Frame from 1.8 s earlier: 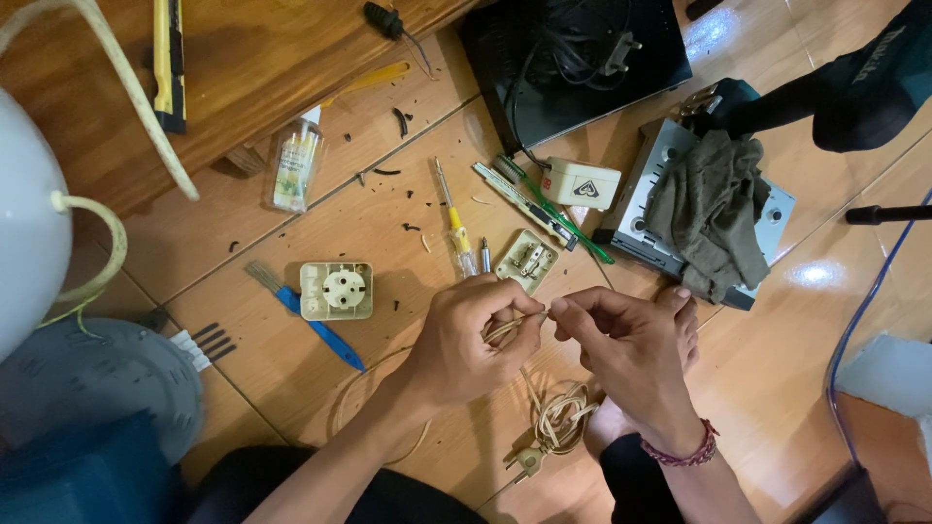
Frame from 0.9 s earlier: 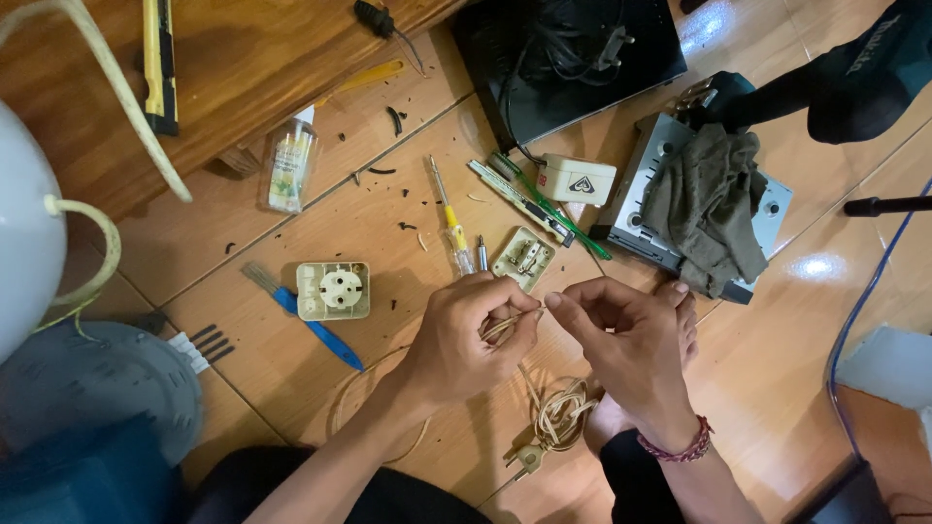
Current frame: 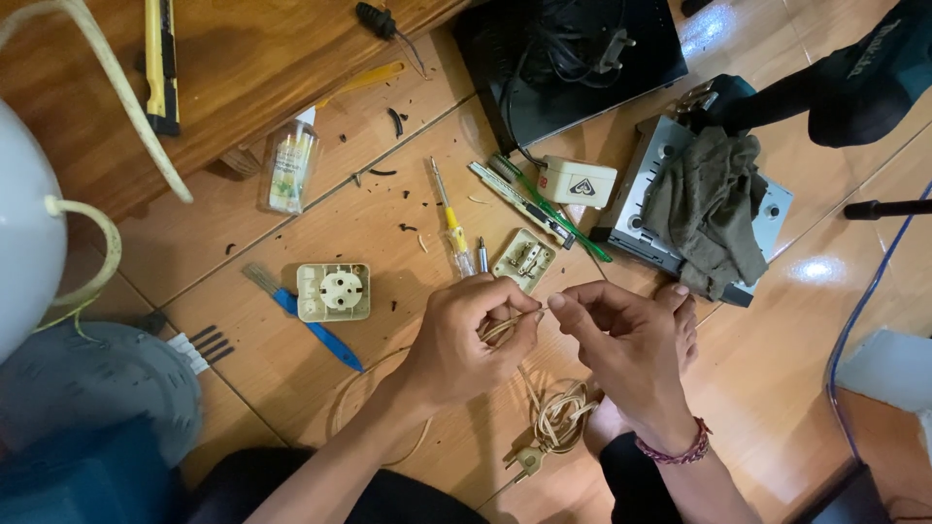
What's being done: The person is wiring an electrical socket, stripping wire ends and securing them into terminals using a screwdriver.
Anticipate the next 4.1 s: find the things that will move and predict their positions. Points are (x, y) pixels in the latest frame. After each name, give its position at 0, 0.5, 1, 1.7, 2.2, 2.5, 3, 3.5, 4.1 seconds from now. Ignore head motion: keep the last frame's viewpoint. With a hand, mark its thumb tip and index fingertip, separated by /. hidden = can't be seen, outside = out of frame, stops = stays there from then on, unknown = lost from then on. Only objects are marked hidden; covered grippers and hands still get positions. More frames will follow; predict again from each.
left hand: (531, 322)/(530, 317) (532, 316)/(533, 317) (532, 327)/(535, 320) (532, 329)/(533, 324) (535, 330)/(536, 328) (536, 335)/(538, 330) (541, 326)/(547, 314) stops
right hand: (561, 305)/(556, 309) (564, 319)/(566, 288) (559, 318)/(554, 295) (556, 325)/(556, 309) (560, 324)/(556, 307) (558, 322)/(562, 311) (563, 317)/(569, 307) (562, 313)/(573, 305) (575, 318)/(569, 301)

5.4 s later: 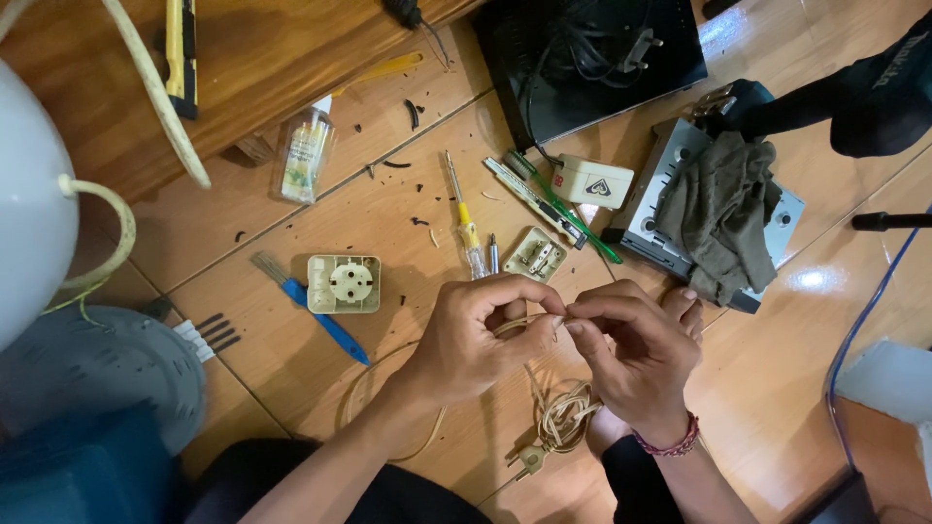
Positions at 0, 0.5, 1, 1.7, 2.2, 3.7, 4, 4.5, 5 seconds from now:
beige power cord with plug: (513, 325) (515, 321) (513, 323) (514, 329) (513, 326) (488, 289) (483, 280) (483, 275) (491, 285)
socket base with metal terminals: (536, 258) (536, 258) (536, 258) (536, 258) (536, 258) (536, 258) (536, 258) (537, 262) (558, 267)
left hand: (551, 330)/(559, 316) (548, 333)/(553, 317) (546, 335)/(553, 322) (547, 342)/(553, 328) (546, 338)/(552, 323) (521, 288)/(514, 283) (508, 279)/(505, 271) (504, 283)/(503, 273) (521, 280)/(525, 282)
right hand: (566, 327)/(576, 310) (565, 324)/(575, 313) (573, 326)/(578, 313) (567, 330)/(580, 321) (568, 332)/(578, 307) (557, 282)/(559, 264) (525, 279)/(551, 240) (514, 292)/(537, 260) (537, 301)/(578, 259)

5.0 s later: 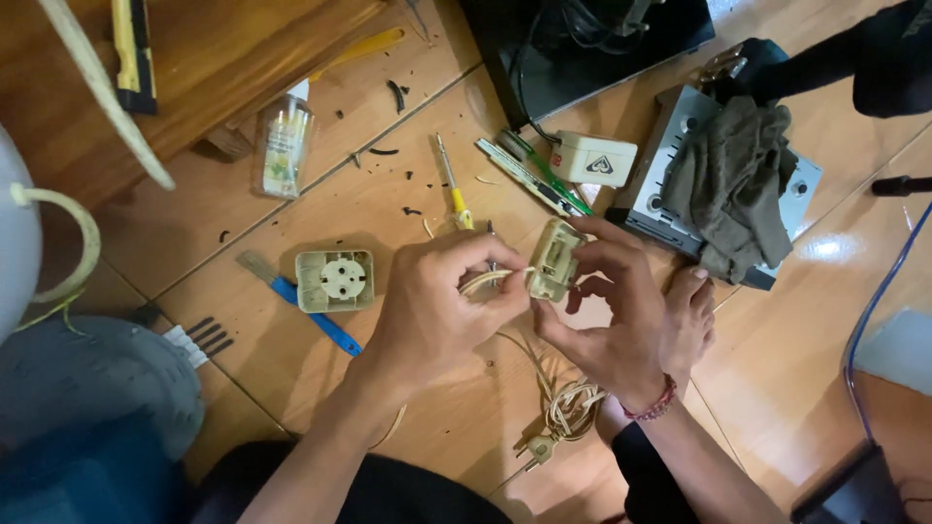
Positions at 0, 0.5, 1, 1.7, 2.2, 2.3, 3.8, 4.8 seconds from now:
beige power cord with plug: (484, 279) (493, 291) (496, 292) (497, 293) (493, 292) (491, 289) (507, 344) (495, 281)
socket base with metal terminals: (555, 261) (552, 267) (548, 268) (547, 273) (546, 276) stops
left hand: (516, 273)/(520, 275) (512, 285)/(514, 291) (512, 295)/(509, 294) (509, 298)/(505, 296) (508, 298)/(506, 294) (506, 292)/(503, 285) (511, 296)/(509, 289) (508, 292)/(506, 277)
right hand: (534, 292)/(577, 248) (534, 292)/(584, 241) (528, 299)/(568, 242) (528, 306)/(562, 242) (534, 306)/(562, 245) (531, 305)/(561, 247) (528, 312)/(553, 247) (520, 309)/(548, 247)

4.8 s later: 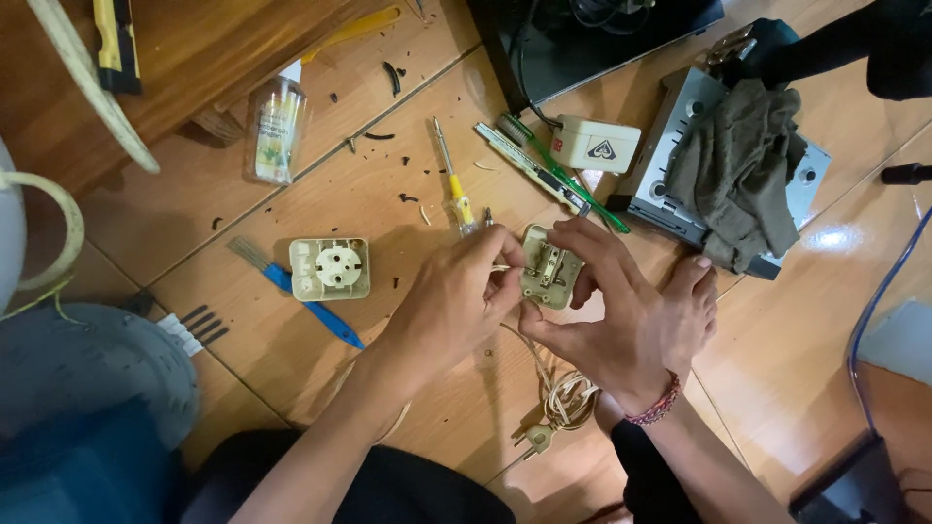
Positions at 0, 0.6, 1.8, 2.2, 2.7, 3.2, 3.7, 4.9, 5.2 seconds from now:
beige power cord with plug: (501, 268) (464, 244) (417, 217) (406, 215) (410, 216) (417, 219) (423, 225) (427, 228) (435, 233)
socket base with metal terminals: (549, 266) (505, 222) (450, 167) (448, 161) (451, 161) (458, 164) (466, 170) (473, 174) (481, 181)
yellow tester screwdriver: (456, 186) (456, 186) (557, 240) (530, 253) (523, 253) (522, 252) (524, 255) (527, 261) (533, 267)
left hand: (514, 279)/(512, 263) (483, 254)/(474, 240) (440, 214)/(428, 206) (426, 210)/(417, 203) (430, 209)/(422, 210) (431, 211)/(426, 213) (434, 218)/(429, 220) (437, 221)/(437, 225) (445, 227)/(443, 231)
right hand: (526, 296)/(555, 233) (524, 279)/(539, 198) (615, 295)/(594, 237) (568, 285)/(575, 264) (559, 283)/(566, 251) (542, 289)/(564, 253) (540, 290)/(578, 256) (545, 288)/(576, 273) (548, 291)/(575, 280)

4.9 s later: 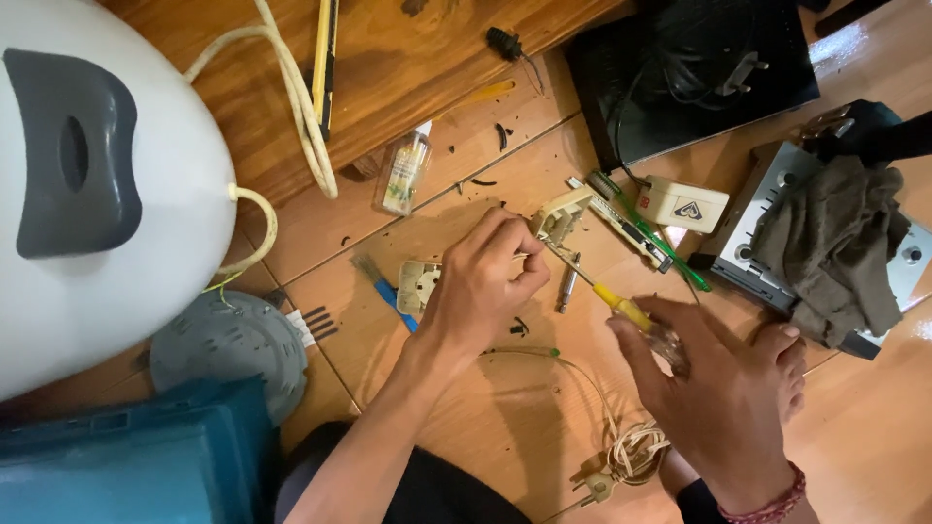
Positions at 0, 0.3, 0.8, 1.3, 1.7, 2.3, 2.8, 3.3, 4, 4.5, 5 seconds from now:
left hand: (527, 252)/(528, 254) (533, 258)/(533, 260) (532, 254)/(528, 256) (536, 252)/(528, 235) (540, 258)/(533, 215) (533, 253)/(552, 200) (536, 254)/(554, 203) (534, 255)/(554, 203) (539, 256)/(560, 207) (541, 255)/(556, 204) (538, 259)/(557, 212)
right hand: (622, 322)/(654, 312) (625, 325)/(652, 318) (625, 327)/(649, 315) (617, 329)/(647, 304) (623, 319)/(652, 307) (617, 329)/(649, 314) (631, 328)/(652, 327) (622, 322)/(642, 317) (615, 328)/(629, 314) (605, 337)/(635, 323) (607, 338)/(626, 327)

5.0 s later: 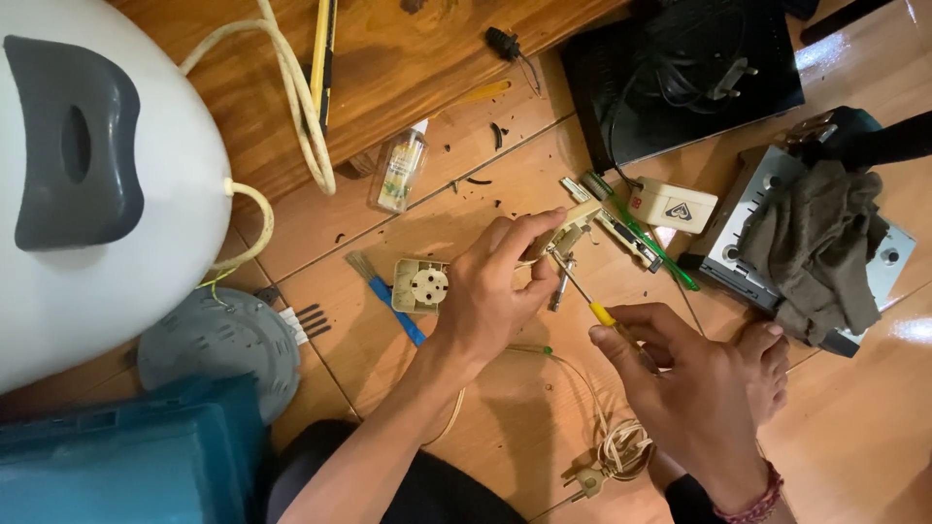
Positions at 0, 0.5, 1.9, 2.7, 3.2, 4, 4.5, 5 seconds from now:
beige power cord with plug: (524, 263) (525, 263) (523, 263) (522, 266) (549, 307) (562, 304) (553, 307) (564, 313)
socket base with metal terminals: (566, 230) (567, 229) (564, 232) (576, 232) (634, 312) (640, 292) (647, 286) (639, 284)
yellow tester screwdriver: (600, 311) (601, 312) (598, 310) (619, 313) (688, 278) (704, 276) (715, 276) (708, 280)
left hand: (537, 259)/(557, 213) (537, 256)/(556, 212) (531, 258)/(552, 214) (544, 265)/(555, 201) (587, 331)/(616, 263) (574, 289)/(589, 290) (597, 307)/(596, 304) (595, 312)/(595, 303)
right hand: (603, 338)/(622, 327) (599, 335)/(629, 325) (597, 324)/(624, 323) (624, 343)/(628, 321) (670, 304)/(660, 309) (672, 293)/(673, 308) (682, 289)/(678, 308) (672, 295)/(665, 302)

